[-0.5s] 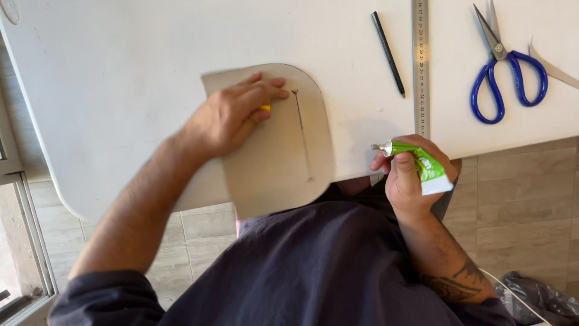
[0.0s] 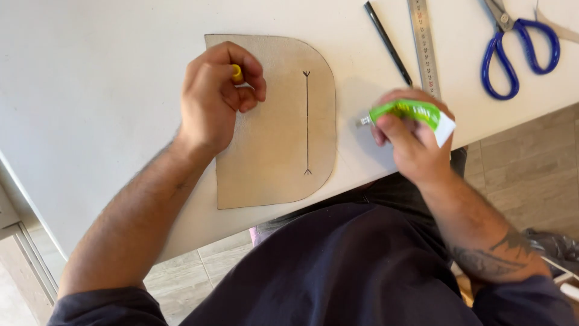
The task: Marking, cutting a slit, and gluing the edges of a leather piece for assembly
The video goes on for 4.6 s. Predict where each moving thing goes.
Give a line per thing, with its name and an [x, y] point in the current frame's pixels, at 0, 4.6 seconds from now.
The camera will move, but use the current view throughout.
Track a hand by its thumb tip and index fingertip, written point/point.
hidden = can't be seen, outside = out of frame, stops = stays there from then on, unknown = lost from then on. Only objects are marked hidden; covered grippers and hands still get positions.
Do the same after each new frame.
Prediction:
green glue tube: [412, 112] [332, 81]
left hand: [234, 77]/[256, 80] [307, 132]/[287, 80]
right hand: [376, 118]/[374, 111] [319, 78]/[317, 82]

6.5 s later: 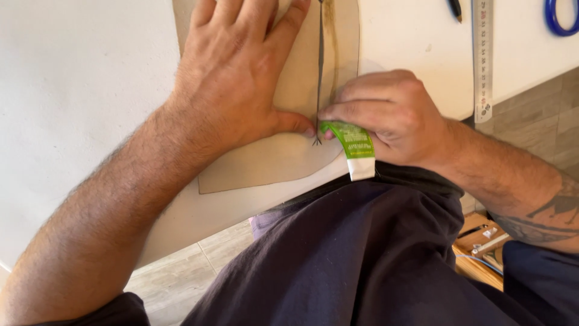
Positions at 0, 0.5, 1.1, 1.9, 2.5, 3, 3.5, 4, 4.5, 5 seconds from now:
green glue tube: [355, 145] [374, 130] [349, 158] [354, 138] [355, 121] [370, 24] [347, 86] [355, 47] [344, 115] [358, 73]
left hand: [321, 141]/outside [317, 145]/outside [309, 145]/[301, 0] [305, 151]/[302, 0] [305, 147]/[302, 2] [305, 150]/outside [309, 151]/[309, 7] [311, 152]/[312, 10] stops
right hand: [318, 139]/[320, 115] [338, 136]/[334, 106] [318, 137]/[322, 127] [322, 116]/[327, 107] [322, 98]/[333, 92] [336, 22]/[337, 13] [311, 84]/[320, 65] [323, 41]/[328, 40] [310, 115]/[317, 100] [333, 54]/[327, 64]

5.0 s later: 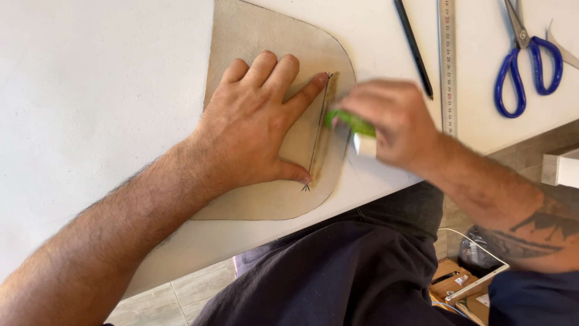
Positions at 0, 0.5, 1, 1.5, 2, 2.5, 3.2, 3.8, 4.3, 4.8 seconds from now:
beige leather piece: [280, 116] [280, 116] [280, 116] [280, 116] [280, 116] [280, 116] [280, 116] [294, 138] [325, 146] [462, 177]
green glue tube: [356, 125] [361, 109] [341, 192] [372, 93] [348, 133] [351, 134] [354, 134] [482, 162] [468, 150] [435, 168]
left hand: [308, 187]/[321, 74] [306, 187]/[323, 72] [308, 184]/[320, 72] [306, 186]/[323, 72] [304, 185]/[320, 73] [304, 185]/[320, 73] [304, 187]/[319, 72] [323, 159]/[301, 60] [253, 143]/[230, 139] [304, 108]/[354, 89]
right hand: [336, 108]/[330, 115] [332, 104]/[338, 95] [315, 182]/[315, 165] [345, 92]/[346, 84] [317, 135]/[322, 118] [322, 136]/[324, 118] [330, 125]/[328, 120] [457, 150]/[436, 138] [439, 142]/[454, 138] [393, 163]/[416, 150]

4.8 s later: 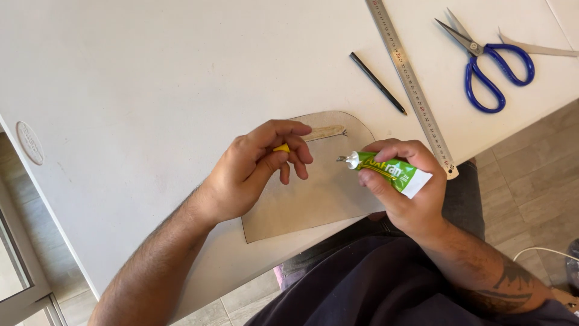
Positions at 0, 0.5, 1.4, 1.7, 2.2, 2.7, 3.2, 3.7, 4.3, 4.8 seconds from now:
green glue tube: [389, 171] [389, 179] [362, 200] [365, 177] [366, 176] [452, 67] [430, 70] stops
yellow glue cap: [282, 148] [274, 146] [315, 178] [316, 180] [328, 182] [437, 39] [416, 44] stops
left hand: [281, 150]/[309, 131] [291, 150]/[294, 151] [321, 183]/[320, 170] [329, 200]/[317, 163] [323, 179]/[325, 183] [261, 123]/[260, 108] [282, 141]/[275, 130] [287, 138]/[298, 125] [303, 145]/[304, 129] [296, 140]/[310, 123]
right hand: [363, 174]/[378, 161] [361, 179]/[379, 165] [333, 190]/[342, 185] [338, 189]/[346, 177] [346, 191]/[349, 179] [425, 90]/[448, 58] [327, 198]/[323, 177] [335, 206]/[330, 188] [335, 198]/[337, 161] [337, 199]/[337, 161]

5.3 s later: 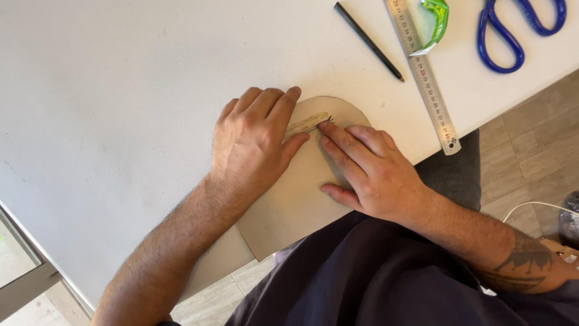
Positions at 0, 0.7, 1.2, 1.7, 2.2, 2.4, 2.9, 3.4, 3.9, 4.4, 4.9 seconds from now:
beige leather piece: [299, 177] [299, 177] [299, 177] [299, 177] [309, 167] stops
left hand: [307, 136]/[295, 93] [313, 133]/[300, 94] [312, 127]/[299, 91] [315, 134]/[320, 130] [323, 152]/[325, 123] [325, 151]/[324, 121] [326, 150]/[323, 128] [306, 160]/[305, 142] [309, 152]/[307, 134] [303, 155]/[305, 132] [303, 158]/[305, 132]
right hand: [318, 185]/[322, 137] [329, 164]/[337, 135] [325, 159]/[335, 125] [328, 158]/[335, 127] [329, 159]/[335, 124] [335, 159]/[342, 129] [331, 158]/[334, 122] [330, 159]/[334, 123] [328, 159]/[333, 125] [328, 157]/[334, 126] [312, 155]/[310, 129]

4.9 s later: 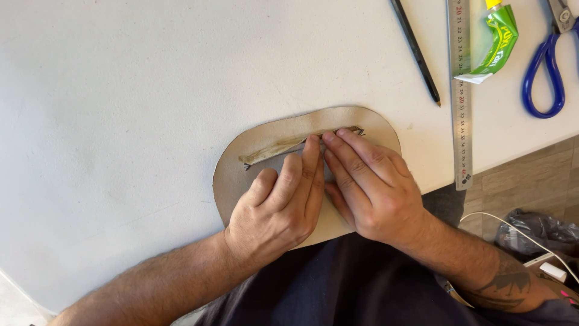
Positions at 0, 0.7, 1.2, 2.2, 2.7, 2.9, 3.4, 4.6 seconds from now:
beige leather piece: [312, 177] [309, 177] [309, 179] [300, 178] [297, 179] stops
left hand: [314, 186]/[319, 151] [312, 199]/[299, 161] [288, 194]/[292, 189] [281, 196]/[278, 206] [277, 193]/[276, 206] [277, 197]/[275, 205] [294, 204]/[264, 218] [259, 204]/[260, 221]
right hand: [322, 180]/[325, 147] [322, 186]/[327, 149] [321, 184]/[327, 150] [300, 187]/[306, 154] [296, 188]/[305, 158] [293, 191]/[292, 164] [288, 188]/[290, 158] [278, 187]/[274, 160]

